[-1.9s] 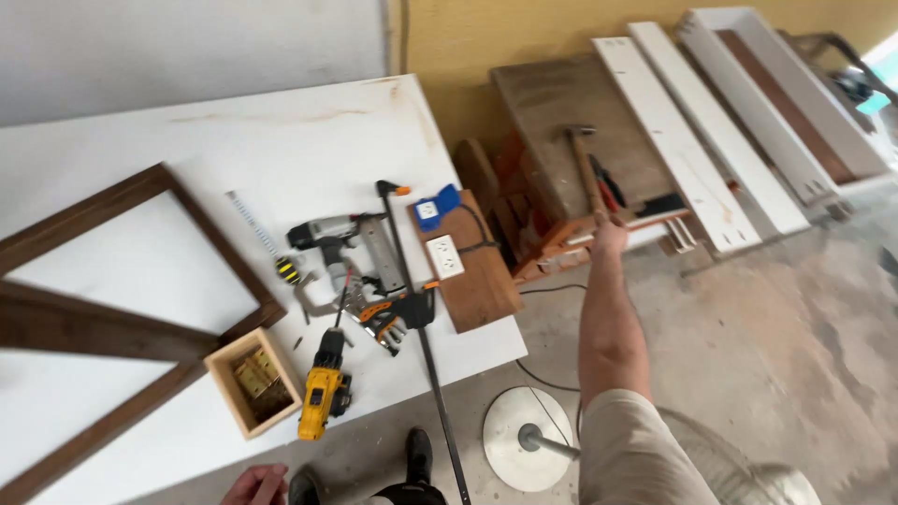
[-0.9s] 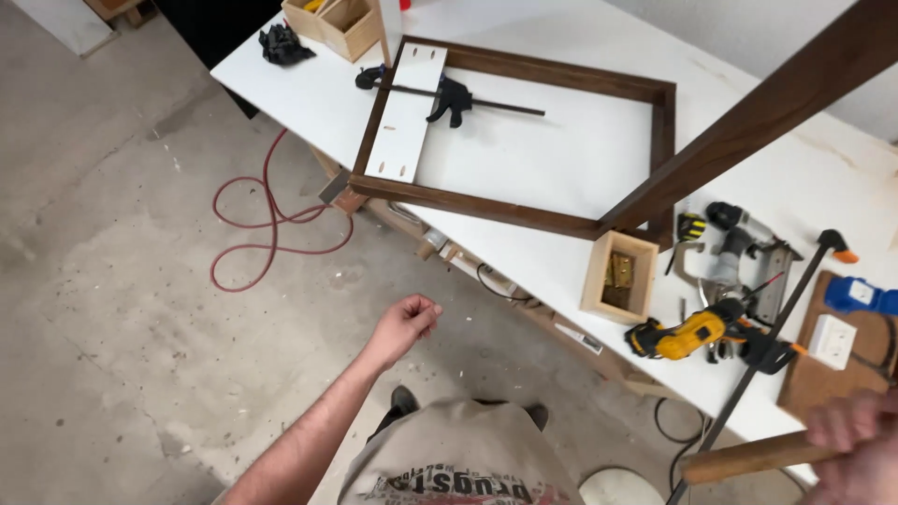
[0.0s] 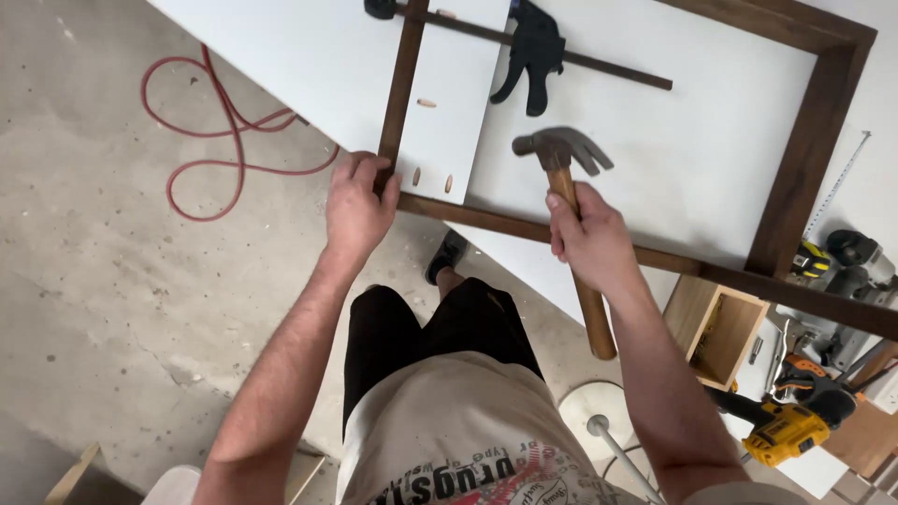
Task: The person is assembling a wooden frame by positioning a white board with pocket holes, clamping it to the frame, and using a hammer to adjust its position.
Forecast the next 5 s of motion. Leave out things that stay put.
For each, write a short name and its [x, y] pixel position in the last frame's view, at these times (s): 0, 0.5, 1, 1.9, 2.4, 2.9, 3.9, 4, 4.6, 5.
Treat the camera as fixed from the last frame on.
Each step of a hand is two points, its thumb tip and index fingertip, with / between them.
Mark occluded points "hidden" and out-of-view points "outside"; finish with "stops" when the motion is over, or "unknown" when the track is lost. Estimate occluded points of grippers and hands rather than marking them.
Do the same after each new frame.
claw hammer with wooden handle: [572, 224] outside outside outside outside outside outside [643, 16] [692, 140] [679, 133]
left hand: [395, 175]/[387, 161] [491, 76]/[468, 5] [490, 66]/outside [488, 65]/[463, 0] [487, 65]/[463, 2] [485, 76]/[462, 12] [471, 58]/[449, 8] [470, 57]/[448, 8] [461, 53]/[443, 10] [419, 25]/outside
right hand: [552, 196]/[550, 218] outside outside outside outside outside [601, 25]/[608, 24] [632, 48]/[636, 43] [681, 139]/[695, 156] [676, 133]/[691, 144]

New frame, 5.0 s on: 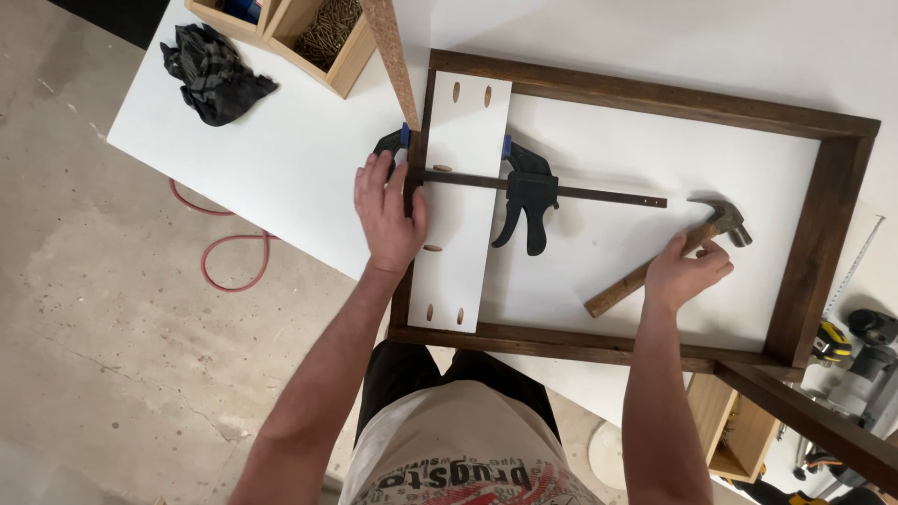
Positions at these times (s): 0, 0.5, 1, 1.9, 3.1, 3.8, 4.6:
black bar clamp with blue pads: [530, 189] [529, 189] [528, 190] [526, 192] [522, 245] [507, 348] [506, 356]
left hand: [417, 185]/[403, 160] [402, 141]/[400, 138] [404, 139]/[405, 143] [400, 140]/[402, 143] [392, 196]/[395, 201] [382, 297]/[385, 299] [385, 306]/[388, 310]
right hand: [676, 233]/[692, 243] [536, 196]/[499, 210] [512, 198]/[508, 218] [560, 188]/[506, 191] [528, 247]/[498, 252] [510, 348]/[479, 357] [497, 352]/[488, 373]

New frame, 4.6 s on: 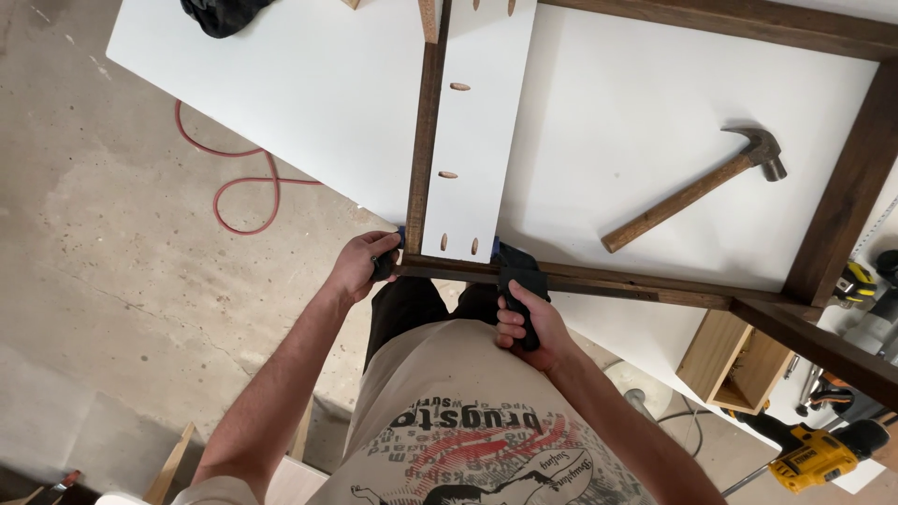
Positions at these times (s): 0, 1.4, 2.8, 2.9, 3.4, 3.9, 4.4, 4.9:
black bar clamp with blue pads: [521, 283] [523, 287] [258, 120] [255, 106] [256, 93] stops
dark wooden frame: [648, 143] [648, 143] [648, 143] [648, 143] [648, 143] [650, 151] [652, 156] [654, 161]
white board with pocket holes: [476, 118] [476, 118] [476, 118] [476, 118] [476, 118] [476, 118] [472, 129] [472, 138]
left hand: [398, 236]/[401, 241] [392, 232]/[393, 238] [285, 169]/[272, 166] [285, 159]/[273, 152] [284, 154]/[262, 144] [419, 178]/[405, 175] [427, 214]/[409, 212] [440, 202]/[425, 211]
right hand: [511, 281]/[501, 302] [523, 292]/[488, 294] [520, 258]/[519, 253] [528, 262]/[526, 257] [583, 241]/[582, 237] [486, 254]/[502, 238] [501, 281]/[498, 261] [507, 291]/[504, 271]

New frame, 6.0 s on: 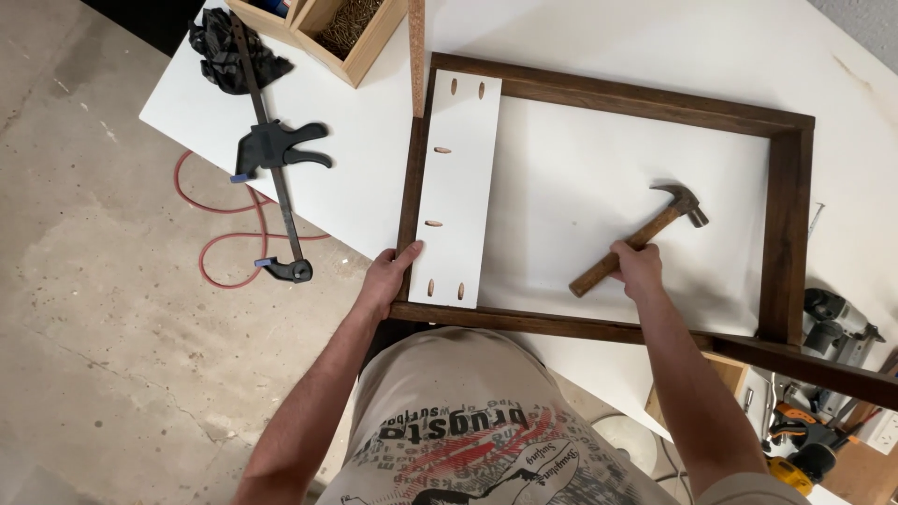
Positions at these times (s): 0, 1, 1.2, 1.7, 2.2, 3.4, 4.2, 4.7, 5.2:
claw hammer with wooden handle: [641, 238] [519, 271] [516, 274] [511, 268] [510, 266] [514, 226] [506, 212] [507, 225] [508, 219]
dark wooden frame: [610, 208] [608, 204] [609, 201] [616, 202] [621, 204] [625, 206] stops
right hand: [605, 244]/[629, 248] [533, 288]/[521, 264] [526, 292]/[507, 266] [524, 285]/[505, 256] [524, 283]/[505, 252] [515, 250]/[509, 220] [506, 230]/[501, 202] [510, 243]/[503, 217] [510, 243]/[507, 213]

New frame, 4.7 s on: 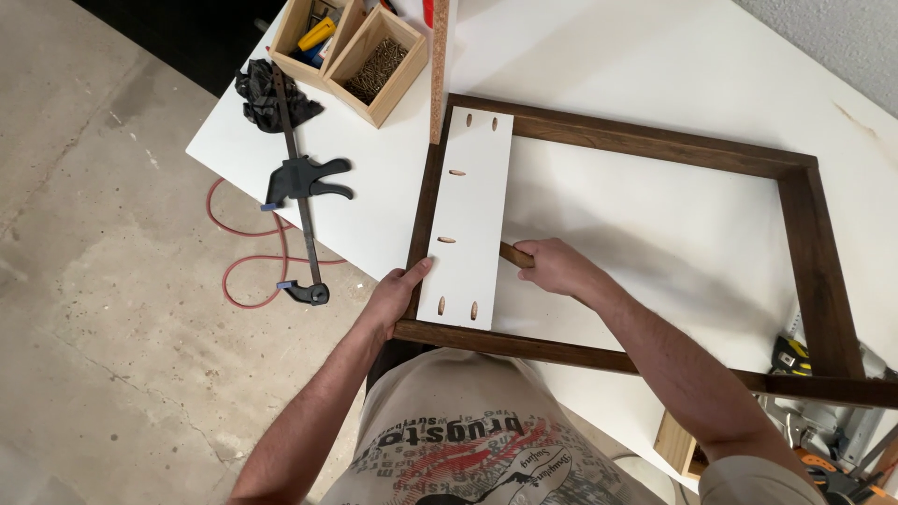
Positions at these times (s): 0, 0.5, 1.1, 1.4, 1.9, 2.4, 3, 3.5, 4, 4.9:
claw hammer with wooden handle: [518, 257] [518, 251] [520, 258] [531, 301] [527, 309] [527, 319] [540, 300] [597, 255] [598, 263] [598, 263]
dark wooden frame: [631, 247] [632, 248] [632, 248] [628, 243] [629, 244] [630, 243] [627, 243] [619, 248] [618, 242] [609, 233]
left hand: [433, 255]/[406, 274] [434, 255]/[408, 273] [435, 254]/[409, 272] [436, 254]/[409, 274] [434, 256]/[407, 276] [432, 255]/[408, 276] [436, 264]/[416, 277] [431, 267]/[412, 278] [430, 270]/[415, 278] [423, 319]/[406, 286]
right hand: [521, 273]/[515, 248] [520, 274]/[519, 245] [525, 277]/[514, 249] [556, 311]/[530, 288] [552, 321]/[519, 299] [547, 331]/[518, 307] [561, 320]/[546, 292] [601, 285]/[614, 263] [565, 370]/[557, 340] [560, 366]/[553, 344]

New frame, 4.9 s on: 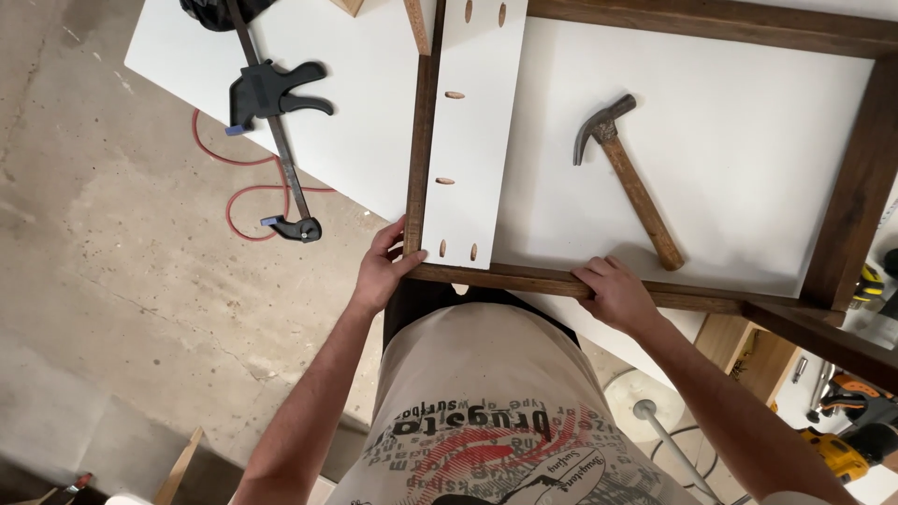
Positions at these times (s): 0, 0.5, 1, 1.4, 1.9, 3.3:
claw hammer with wooden handle: [631, 182] [631, 182] [631, 182] [631, 182] [630, 178] [527, 76]
left hand: [427, 255]/[406, 217] [425, 259]/[406, 217] [424, 259]/[407, 218] [437, 167]/[415, 145] [459, 107]/[443, 77] [517, 133]/[466, 68]
right hand: [580, 297]/[573, 275] [577, 294]/[570, 272] [577, 294]/[571, 272] [577, 294]/[571, 271] [610, 202]/[641, 177] [514, 68]/[522, 34]

